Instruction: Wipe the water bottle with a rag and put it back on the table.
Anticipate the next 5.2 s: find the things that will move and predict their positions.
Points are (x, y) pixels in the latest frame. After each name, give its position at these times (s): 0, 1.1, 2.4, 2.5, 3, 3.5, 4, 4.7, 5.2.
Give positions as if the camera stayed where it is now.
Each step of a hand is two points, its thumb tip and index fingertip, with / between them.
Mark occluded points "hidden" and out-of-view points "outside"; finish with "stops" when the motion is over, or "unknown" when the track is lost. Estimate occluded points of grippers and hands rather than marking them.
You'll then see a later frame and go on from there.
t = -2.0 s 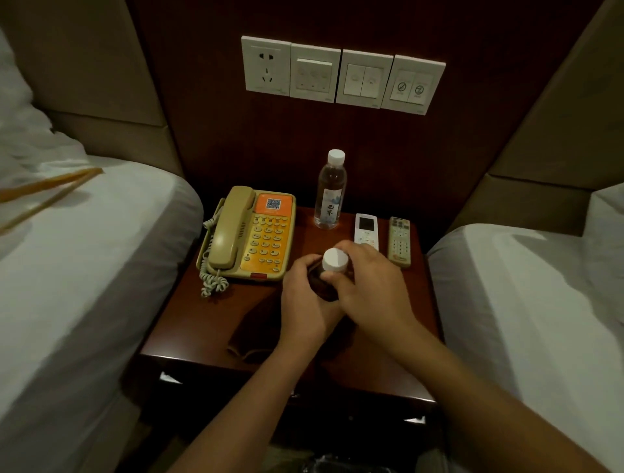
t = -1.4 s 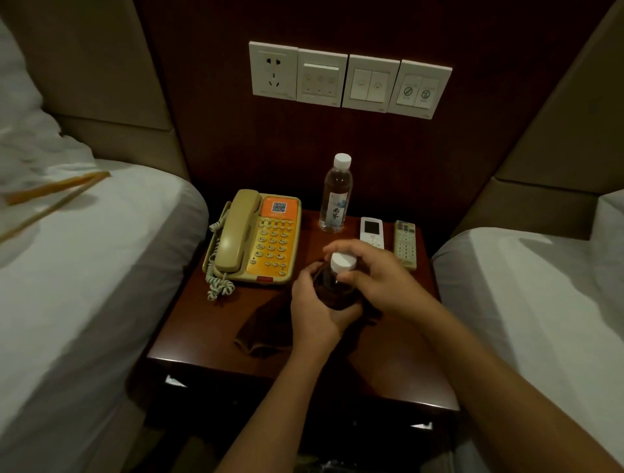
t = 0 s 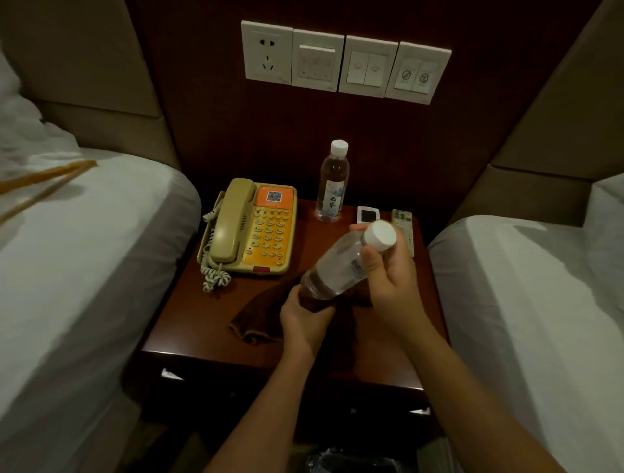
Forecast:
clear water bottle with white cap: (343, 264) (322, 213) stops
dark brown rag: (278, 312) (311, 306) (314, 309) (313, 312) (303, 314) (309, 312) (318, 314) (310, 311) (321, 310)
white remote with display: (368, 218) (368, 218) (392, 271) (378, 288) (361, 256) (382, 255) (380, 224) (361, 220) (365, 228)
left hand: (334, 305)/(321, 285) (331, 308)/(315, 290) (339, 309)/(315, 287) (330, 298)/(310, 283) (370, 320)/(356, 297) (373, 323)/(361, 296) (340, 312)/(333, 304) (340, 322)/(334, 307) (338, 316)/(333, 304)
right hand: (359, 244)/(357, 226) (320, 183)/(329, 175) (404, 270)/(369, 269) (382, 293)/(366, 278) (353, 260)/(360, 247) (361, 272)/(383, 258) (363, 235)/(389, 227) (346, 228)/(372, 220) (391, 241)/(418, 226)

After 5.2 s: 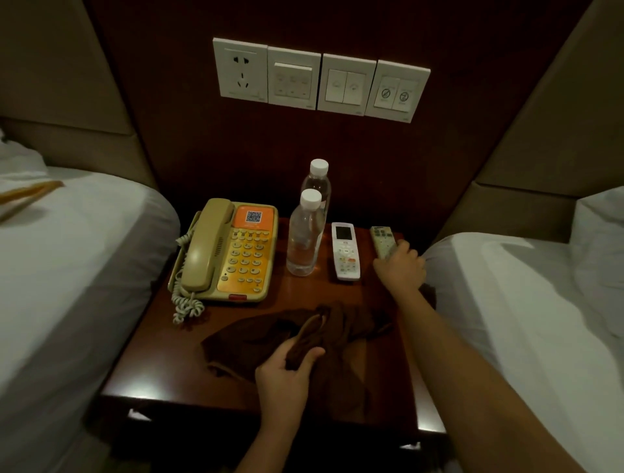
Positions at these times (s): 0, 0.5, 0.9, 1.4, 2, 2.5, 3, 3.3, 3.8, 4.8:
dark brown rag: (300, 343) (303, 353) (295, 362) (296, 354) (283, 349) (295, 337) (291, 350) (290, 351) (274, 349) (296, 350)
beige TV remote: (386, 249) (383, 342) (325, 337) (331, 335) (347, 310) (353, 337) (316, 333) (317, 320) (324, 287) (384, 246)
left hand: (319, 348)/(313, 336) (278, 317)/(304, 318) (298, 337)/(322, 337) (276, 315)/(299, 315) (344, 345)/(334, 323) (277, 300)/(298, 300) (265, 307)/(293, 306) (274, 313)/(296, 313) (306, 340)/(322, 338) (284, 333)/(302, 341)
right hand: (377, 261)/(404, 245) (398, 324)/(363, 323) (326, 336)/(333, 298) (328, 341)/(338, 300) (345, 303)/(362, 267) (365, 312)/(331, 311) (321, 351)/(329, 311) (328, 325)/(323, 313) (340, 280)/(335, 271) (374, 252)/(389, 250)

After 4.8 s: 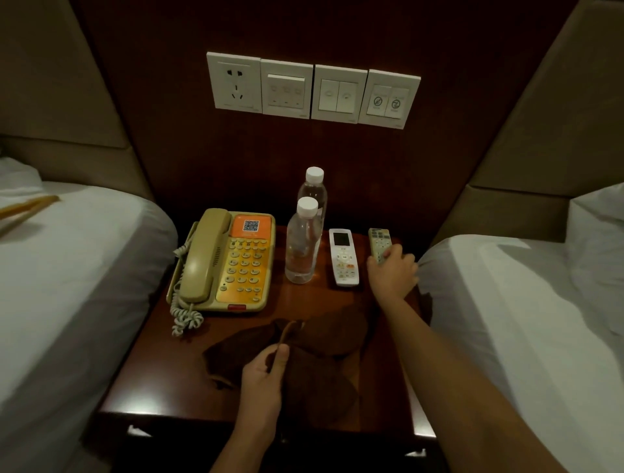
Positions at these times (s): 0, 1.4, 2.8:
dark brown rag: (297, 359) (239, 412) outside
beige TV remote: (382, 251) (361, 289) hidden
left hand: (284, 342)/(303, 349) (242, 456)/(230, 373) outside
right hand: (372, 256)/(387, 255) (252, 449)/(265, 383) outside

